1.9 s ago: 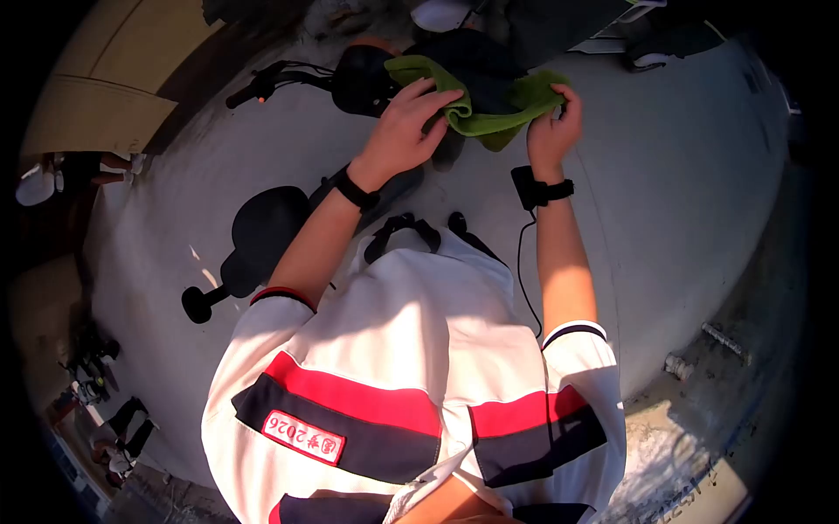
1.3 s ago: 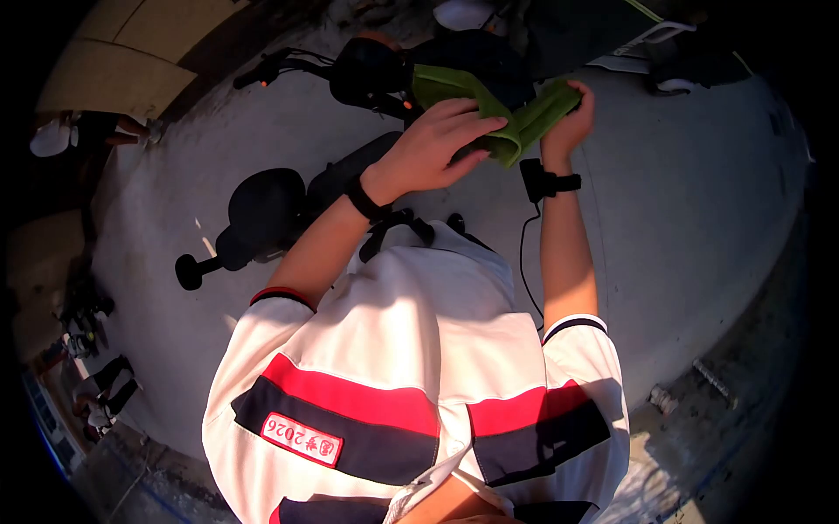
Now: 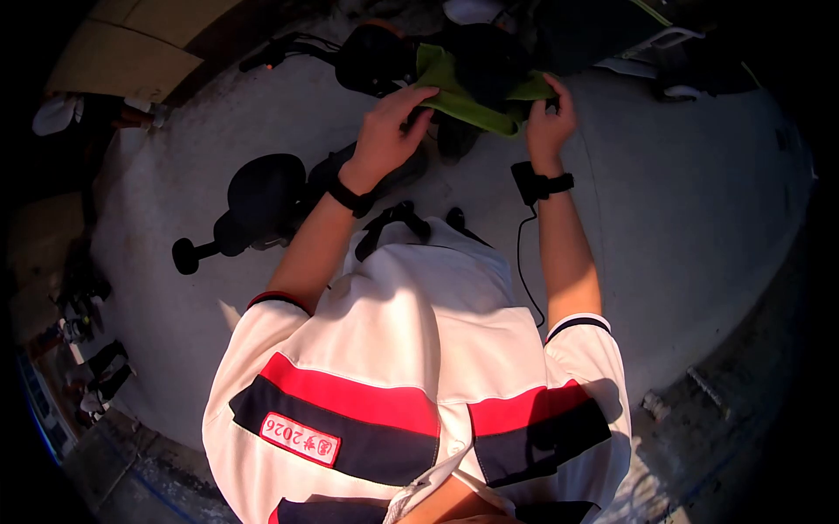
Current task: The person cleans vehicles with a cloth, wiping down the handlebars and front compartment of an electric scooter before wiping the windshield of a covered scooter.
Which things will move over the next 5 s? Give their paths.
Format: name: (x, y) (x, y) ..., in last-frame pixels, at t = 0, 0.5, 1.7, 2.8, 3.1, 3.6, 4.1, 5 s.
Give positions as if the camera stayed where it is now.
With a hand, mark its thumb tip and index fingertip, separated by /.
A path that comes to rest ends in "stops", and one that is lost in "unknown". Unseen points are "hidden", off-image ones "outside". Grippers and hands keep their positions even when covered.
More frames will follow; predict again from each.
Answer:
green cloth: (472, 105) (452, 88) (510, 102) (471, 81) (458, 78) (446, 74) (474, 86) (476, 96)
left hand: (428, 112)/(433, 89) (364, 81)/(365, 70) (411, 108)/(416, 101) (461, 66)/(469, 42) (452, 75)/(464, 57) (441, 69)/(441, 48) (461, 72)/(468, 58) (400, 82)/(399, 62)
right hand: (540, 92)/(544, 76) (554, 82)/(556, 70) (564, 63)/(574, 57) (515, 96)/(514, 71) (488, 85)/(485, 61) (480, 76)/(475, 60) (510, 94)/(502, 73) (519, 94)/(519, 77)

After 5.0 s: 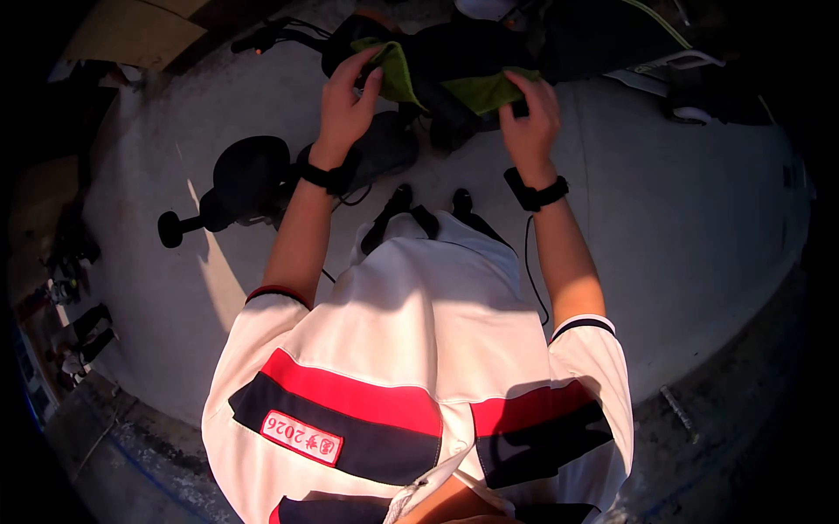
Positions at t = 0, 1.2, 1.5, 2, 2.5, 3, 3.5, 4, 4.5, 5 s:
green cloth: (459, 92) (414, 78) (413, 79) (416, 87) (410, 90) (479, 80) (486, 75) (494, 72) (439, 95) (458, 84)
left hand: (378, 70)/(379, 49) (396, 55)/(402, 39) (400, 47)/(405, 29) (400, 51)/(410, 36) (378, 66)/(377, 40) (383, 78)/(381, 48) (394, 71)/(384, 44) (390, 65)/(389, 50) (367, 91)/(369, 83) (396, 58)/(394, 45)
right hand: (508, 94)/(509, 75) (468, 63)/(460, 43) (485, 74)/(471, 54) (491, 77)/(488, 55) (491, 79)/(484, 58) (494, 80)/(487, 61) (506, 83)/(505, 61) (532, 84)/(535, 67) (544, 100)/(558, 89) (534, 106)/(540, 90)

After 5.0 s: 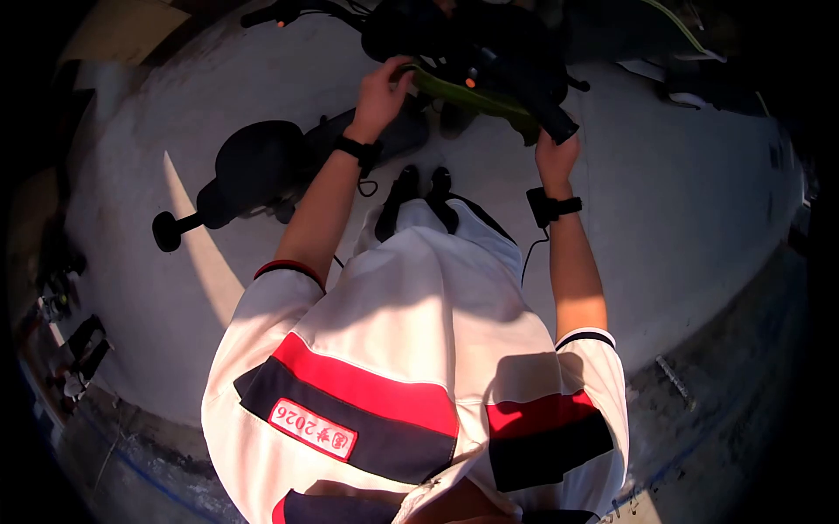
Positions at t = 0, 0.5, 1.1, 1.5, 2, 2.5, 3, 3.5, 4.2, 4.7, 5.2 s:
green cloth: (475, 101) (444, 114) (461, 56) (497, 34) (481, 46) (471, 67) (472, 60) (465, 75) (466, 65) (446, 87) (449, 108)
left hand: (412, 73)/(409, 58) (367, 88)/(364, 84) (440, 37)/(428, 1) outside (472, 36)/outside (466, 84)/(467, 40) (465, 28)/outside (447, 56)/(431, 22) (465, 39)/(456, 5) (427, 64)/(411, 41) (414, 79)/(404, 49)
right hand: (545, 123)/(552, 109) (515, 132)/(516, 123) (521, 122)/(522, 119) (527, 110)/(530, 105) (518, 118)/(521, 111) (506, 127)/(508, 119) (513, 127)/(513, 120) (507, 130)/(508, 121) (505, 130)/(506, 121) (503, 132)/(503, 125) (507, 134)/(507, 129)

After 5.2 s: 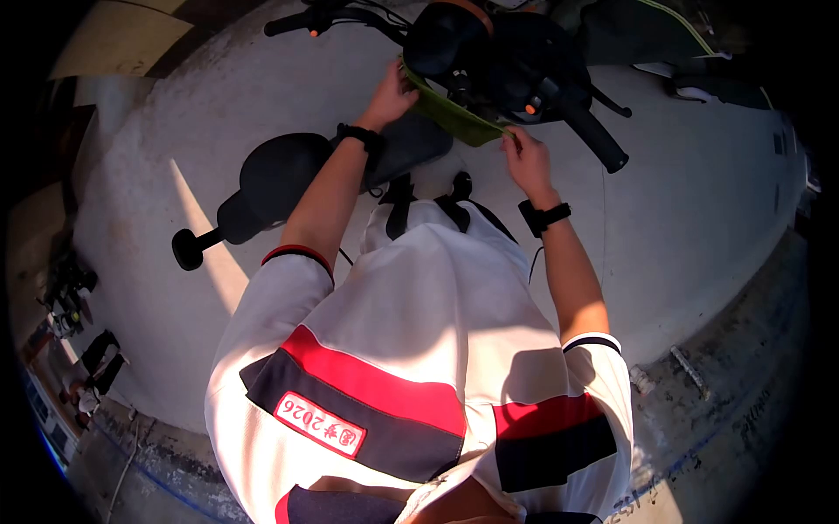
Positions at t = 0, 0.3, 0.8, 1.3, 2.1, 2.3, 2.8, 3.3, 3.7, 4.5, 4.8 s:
green cloth: (452, 114) (461, 109) (467, 118) (465, 123) (453, 122) (449, 119) (469, 112) (487, 116) (475, 112) (480, 117) (475, 121)
left hand: (419, 88)/(407, 60) (418, 90)/(410, 63) (417, 89)/(410, 68) (411, 92)/(402, 89) (395, 109)/(397, 105) (393, 108)/(392, 101) (417, 91)/(417, 83) (442, 101)/(441, 78) (424, 108)/(424, 90) (440, 104)/(441, 89) (424, 107)/(420, 99)
right hand: (505, 136)/(505, 131) (514, 136)/(514, 132) (515, 142)/(515, 138) (517, 140)/(517, 138) (512, 137)/(510, 133) (514, 136)/(511, 131) (522, 131)/(520, 127) (527, 137)/(526, 134) (521, 136)/(517, 131) (523, 146)/(523, 141) (537, 138)/(530, 137)

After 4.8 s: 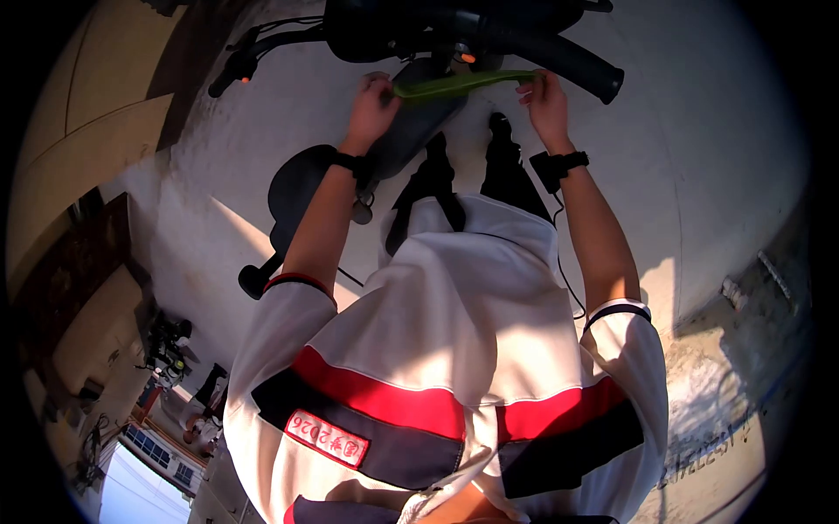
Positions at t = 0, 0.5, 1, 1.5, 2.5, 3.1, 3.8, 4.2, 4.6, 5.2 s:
green cloth: (456, 85) (426, 90) (398, 86) (404, 78) (424, 75) (465, 67) (418, 78) (405, 85) (423, 86) (399, 86)
left hand: (398, 93)/(389, 87) (360, 114)/(354, 102) (335, 81)/(325, 77) (346, 38)/(352, 41) (401, 83)/(405, 72) (426, 64)/(418, 56) (380, 76)/(376, 71) (380, 77)/(379, 66) (398, 76)/(400, 60) (371, 75)/(368, 65)
right hand: (534, 78)/(526, 79) (518, 74)/(514, 64) (483, 94)/(480, 83) (455, 89)/(451, 77) (474, 82)/(467, 72) (515, 88)/(510, 78) (503, 93)/(498, 83) (485, 101)/(478, 91) (496, 104)/(487, 94) (477, 110)/(470, 101)

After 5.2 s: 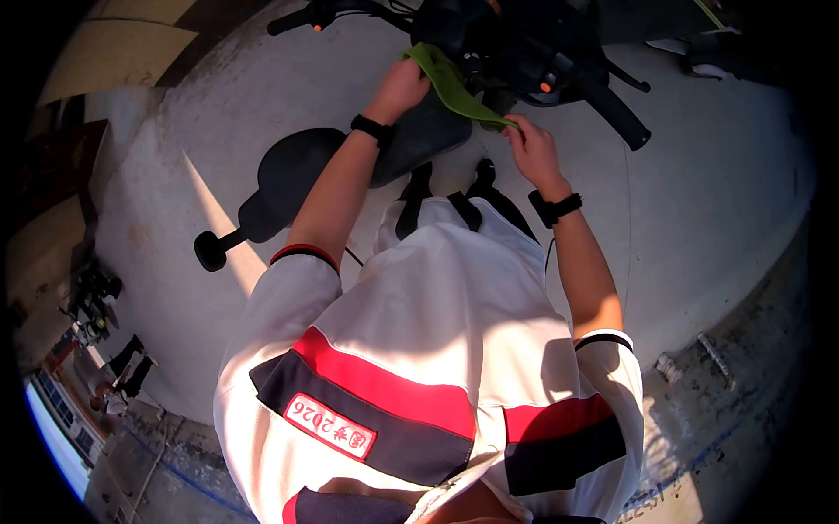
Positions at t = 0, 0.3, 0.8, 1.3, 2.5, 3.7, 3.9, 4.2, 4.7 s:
green cloth: (452, 89) (460, 86) (449, 86) (439, 80) (471, 97) (440, 83) (446, 85) (441, 78) (437, 77)
left hand: (430, 72)/(430, 64) (439, 67)/(443, 56) (431, 85)/(433, 77) (422, 70)/(417, 66) (432, 84)/(429, 72) (437, 97)/(435, 89) (447, 95)/(447, 86) (431, 88)/(432, 80) (419, 80)/(417, 74)

